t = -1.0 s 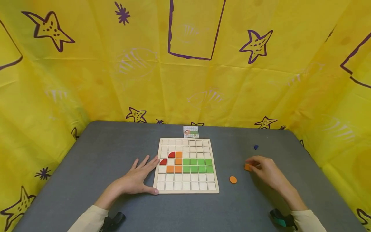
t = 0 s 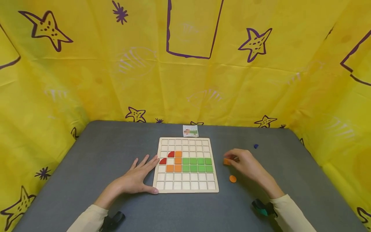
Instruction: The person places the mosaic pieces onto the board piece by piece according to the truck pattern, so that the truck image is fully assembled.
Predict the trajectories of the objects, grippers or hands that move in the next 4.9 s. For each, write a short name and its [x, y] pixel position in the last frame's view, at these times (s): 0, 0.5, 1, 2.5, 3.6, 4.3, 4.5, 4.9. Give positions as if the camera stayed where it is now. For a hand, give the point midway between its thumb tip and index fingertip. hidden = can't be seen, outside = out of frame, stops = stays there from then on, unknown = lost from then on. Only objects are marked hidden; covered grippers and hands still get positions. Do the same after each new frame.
orange square tile: [227, 161] [216, 159] [207, 157] [183, 161] [161, 168] stops
right hand: [225, 161] [213, 158] [204, 157] [180, 160] [158, 165] stops

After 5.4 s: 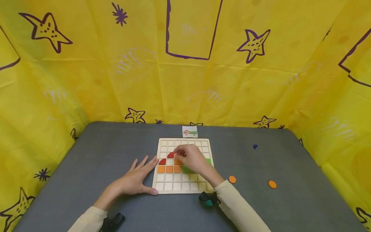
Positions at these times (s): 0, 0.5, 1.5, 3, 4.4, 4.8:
blue semicircle tile: [255, 146] [255, 146] [255, 146] [254, 149] [244, 149] [241, 148]
right hand: [173, 156] [193, 149] [220, 146] [254, 148] [244, 148] [240, 146]

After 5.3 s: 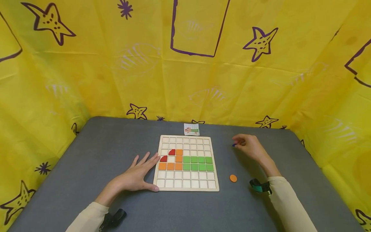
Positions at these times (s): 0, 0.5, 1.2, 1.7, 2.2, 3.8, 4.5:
blue semicircle tile: [234, 145] [226, 144] [215, 145] [206, 146] [196, 149] [172, 158] [170, 160]
right hand: [234, 144] [225, 144] [213, 144] [204, 145] [193, 148] [168, 159] [166, 159]

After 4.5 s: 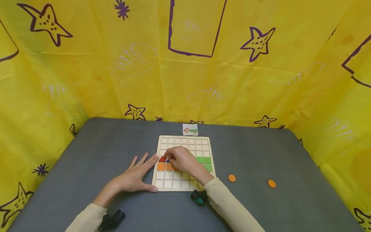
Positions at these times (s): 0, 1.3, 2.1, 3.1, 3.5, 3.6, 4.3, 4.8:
right hand: [164, 160] [177, 154] [201, 162] [223, 177] [227, 179] [227, 179] [228, 179] [223, 175]

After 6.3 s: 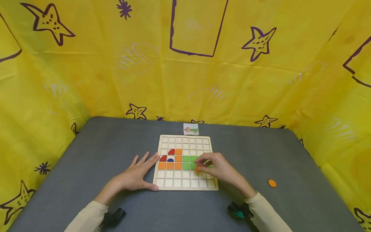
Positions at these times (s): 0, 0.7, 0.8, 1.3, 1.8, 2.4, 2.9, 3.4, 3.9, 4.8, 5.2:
orange round tile: [198, 169] [184, 168] [181, 168] [174, 171] [169, 174] stops
right hand: [194, 169] [180, 169] [178, 168] [169, 170] [164, 173] [164, 174] [175, 168] [197, 163] [214, 162] [237, 165] [248, 169]

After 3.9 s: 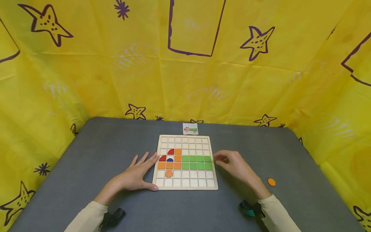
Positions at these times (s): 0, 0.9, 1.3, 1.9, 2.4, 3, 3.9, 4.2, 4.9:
orange round tile: [271, 182] hidden hidden hidden [273, 182] [263, 178] hidden hidden hidden
right hand: [213, 162] [236, 164] [247, 168] [261, 177] [267, 182] [258, 177] [223, 170] [213, 169] [194, 174]

